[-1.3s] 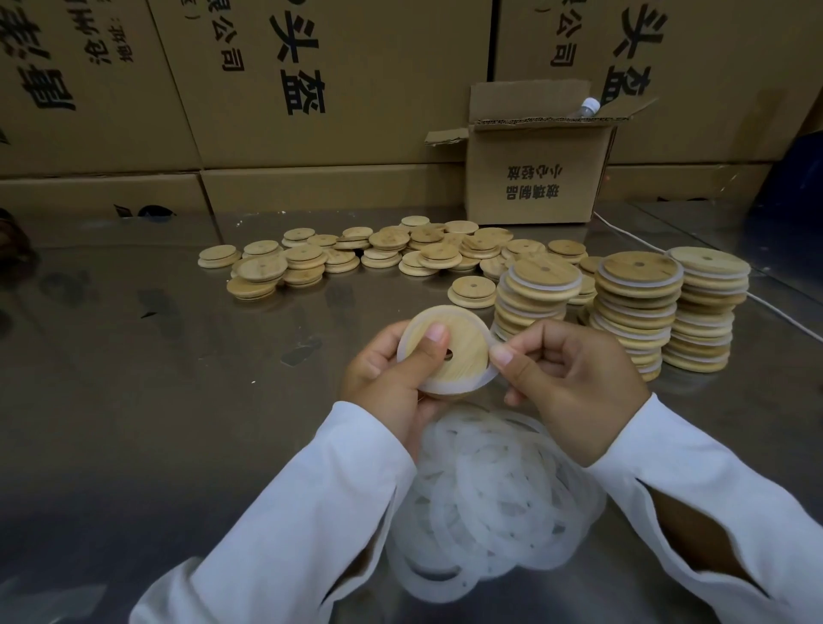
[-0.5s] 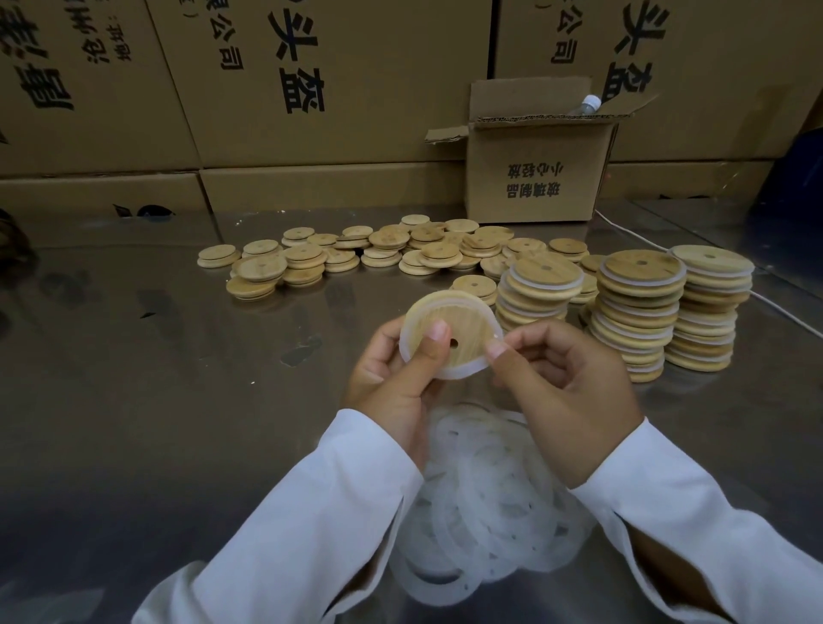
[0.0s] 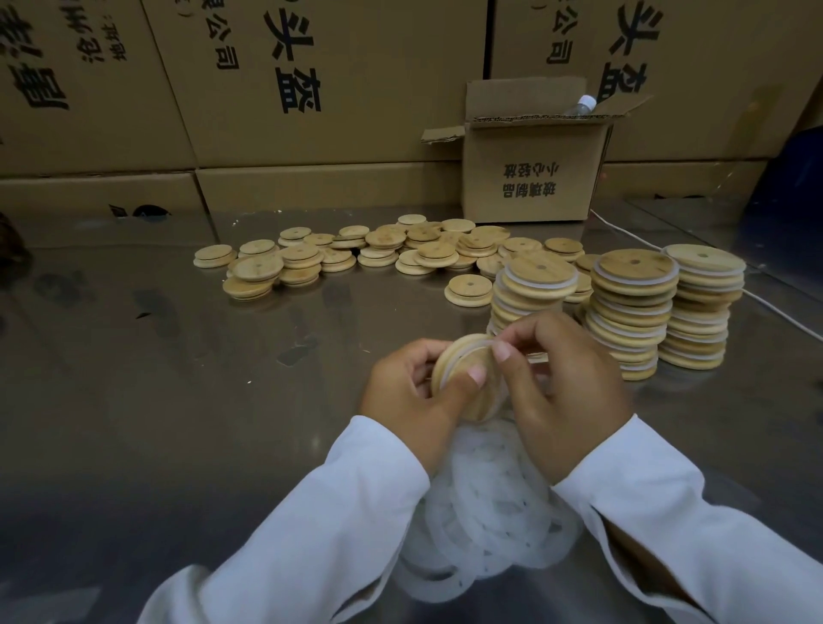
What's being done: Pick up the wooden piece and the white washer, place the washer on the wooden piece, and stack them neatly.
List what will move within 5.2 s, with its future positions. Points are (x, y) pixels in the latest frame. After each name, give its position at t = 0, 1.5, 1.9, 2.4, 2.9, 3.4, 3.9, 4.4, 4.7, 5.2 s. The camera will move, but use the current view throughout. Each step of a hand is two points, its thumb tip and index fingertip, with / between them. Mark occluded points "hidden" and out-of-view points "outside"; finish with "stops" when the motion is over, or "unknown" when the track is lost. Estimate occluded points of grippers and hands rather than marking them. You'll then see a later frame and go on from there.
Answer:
round wooden lid with hole: (469, 377) (471, 381) (464, 376) (458, 375) (454, 366) (447, 362) (449, 369) stops
white translucent ring washer: (472, 376) (471, 382) (467, 377) (459, 376) (455, 367) (450, 365) (453, 372) (457, 374) (459, 374) (452, 371)
left hand: (486, 366)/(483, 351) (470, 356)/(476, 346) (468, 349)/(473, 338) (459, 348)/(462, 338) (452, 341)/(452, 329) (446, 337)/(450, 327) (444, 344)/(451, 334) (450, 348)/(456, 338) (455, 351)/(458, 337) (465, 346)/(458, 334)
right hand: (494, 343)/(491, 346) (490, 343)/(491, 351) (492, 338)/(494, 351) (486, 343)/(490, 348) (488, 342)/(489, 351) (483, 345)/(485, 357) (478, 353)/(484, 362) (487, 348)/(491, 360) (487, 347)/(490, 358) (496, 328)/(493, 341)

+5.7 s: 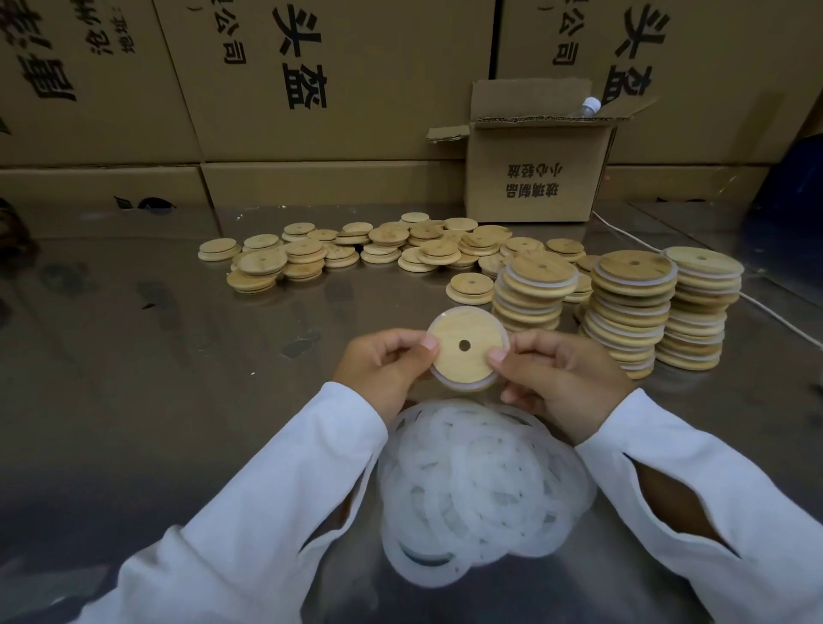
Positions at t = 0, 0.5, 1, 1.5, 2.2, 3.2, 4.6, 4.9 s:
round wooden lid with hole: (465, 347) (421, 332) (469, 346) (469, 346) (469, 346) (469, 346) hidden hidden
white translucent ring washer: (465, 349) (421, 334) (463, 351) (463, 351) (463, 351) hidden hidden hidden
round wooden lid with hole: (471, 284) (471, 284) (471, 284) (474, 282) (415, 310) (434, 357) (464, 370) (463, 364)
white translucent ring washer: hidden hidden hidden hidden hidden (491, 372) (466, 366) (466, 361)
left hand: (432, 337)/(443, 338) (397, 323)/(400, 326) (432, 288)/(435, 297) (483, 284)/(461, 269) (414, 301)/(421, 285) (417, 321)/(458, 333) (462, 363)/(484, 345) (452, 354)/(482, 343)
right hand: (483, 352)/(484, 353) (487, 356)/(495, 347) (487, 364)/(497, 361) (482, 365)/(488, 363) (469, 398)/(479, 402) (507, 370)/(520, 365) (493, 330)/(494, 337) (494, 328)/(497, 337)

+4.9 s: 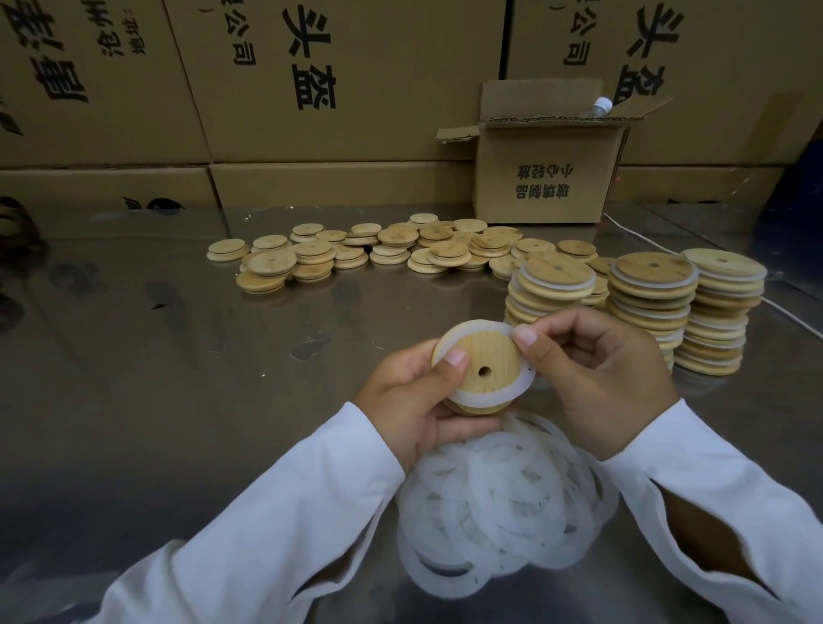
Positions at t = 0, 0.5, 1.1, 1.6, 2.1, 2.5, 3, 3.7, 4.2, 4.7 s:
round wooden lid with hole: (482, 368) (481, 361) (480, 368) (471, 375) (468, 362) (457, 365) (469, 362) (467, 378) (456, 371) (454, 361)
white translucent ring washer: (484, 364) (482, 357) (481, 369) (472, 377) (469, 366) (459, 367) (473, 363) (470, 379) (459, 372) (457, 363)
left hand: (470, 357)/(500, 346) (463, 347)/(493, 334) (487, 375)/(485, 354) (482, 368)/(476, 351) (463, 355)/(467, 342) (454, 353)/(454, 342) (494, 373)/(466, 346) (483, 359)/(481, 361) (454, 347)/(468, 345) (458, 344)/(470, 338)
right hand: (512, 331)/(516, 340) (512, 330)/(513, 341) (511, 337)/(505, 342) (500, 349)/(500, 354) (505, 338)/(507, 349) (494, 344)/(495, 347) (501, 345)/(501, 351) (500, 351)/(501, 369) (489, 361)/(497, 369) (488, 360)/(491, 353)

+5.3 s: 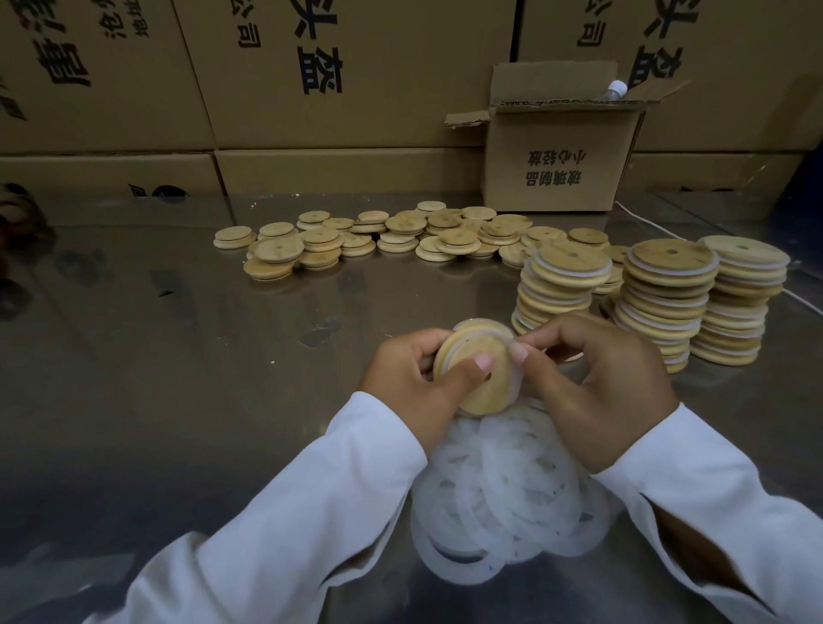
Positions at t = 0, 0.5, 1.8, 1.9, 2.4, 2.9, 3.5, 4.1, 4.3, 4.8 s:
round wooden lid with hole: (478, 369) (475, 366) (476, 366) (473, 364) (477, 360) (480, 366) (484, 312) stops
white translucent ring washer: (482, 369) (479, 367) (479, 368) (476, 364) (479, 361) (481, 366) (482, 314) stops
round wooden lid with hole: (276, 248) (276, 248) (276, 248) (276, 248) (276, 248) (276, 248) (276, 248) (276, 248) (279, 232) (308, 205)
left hand: (492, 356)/(491, 353) (483, 350)/(487, 349) (478, 350)/(482, 340) (474, 346)/(479, 335) (473, 349)/(483, 335) (475, 356)/(487, 338) (482, 295)/(480, 287) (414, 242)/(402, 243) (325, 242)/(314, 224) (328, 192)/(328, 197)
right hand: (509, 346)/(504, 354) (513, 342)/(514, 353) (518, 335)/(518, 347) (514, 334)/(514, 346) (513, 333)/(516, 342) (535, 314)/(526, 316) (518, 354)/(539, 370) (508, 360)/(515, 357) (502, 366)/(509, 331) (509, 364)/(507, 343)

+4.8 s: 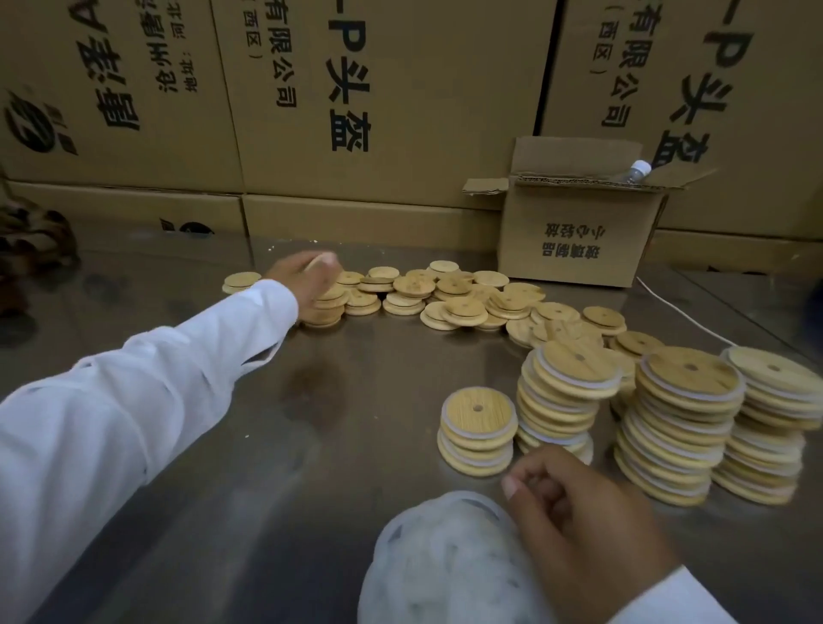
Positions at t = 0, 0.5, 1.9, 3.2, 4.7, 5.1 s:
round wooden lid with hole: (309, 272) (489, 418) (496, 534) (497, 503) (485, 527) (468, 505)
white translucent ring washer: hidden hidden (497, 495) (502, 472) (490, 484) (473, 471)
left hand: (333, 257)/(334, 259) (472, 362)/(525, 389) (503, 465)/(529, 447) (490, 441)/(519, 442) (484, 457)/(507, 439) (472, 426)/(486, 422)
right hand: (496, 483)/(494, 460) (467, 555)/(462, 524) (518, 448)/(525, 458) (523, 450)/(537, 451) (521, 446)/(527, 467) (519, 468)/(523, 471)

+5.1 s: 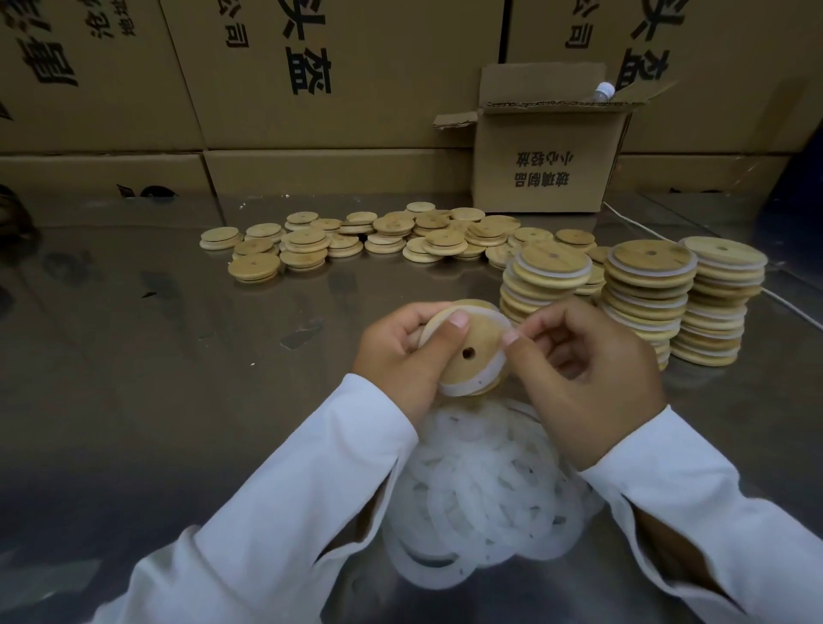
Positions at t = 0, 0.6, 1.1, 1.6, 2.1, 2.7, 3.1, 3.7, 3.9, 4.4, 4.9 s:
left hand: (462, 316)/(474, 312) (479, 336)/(483, 310) (475, 334)/(475, 307) (480, 334)/(470, 306) (485, 343)/(486, 310) (473, 333)/(467, 316) (479, 329)/(471, 309) (459, 322)/(459, 299) (459, 324)/(457, 310) (474, 333)/(476, 321) (463, 329)/(473, 313)

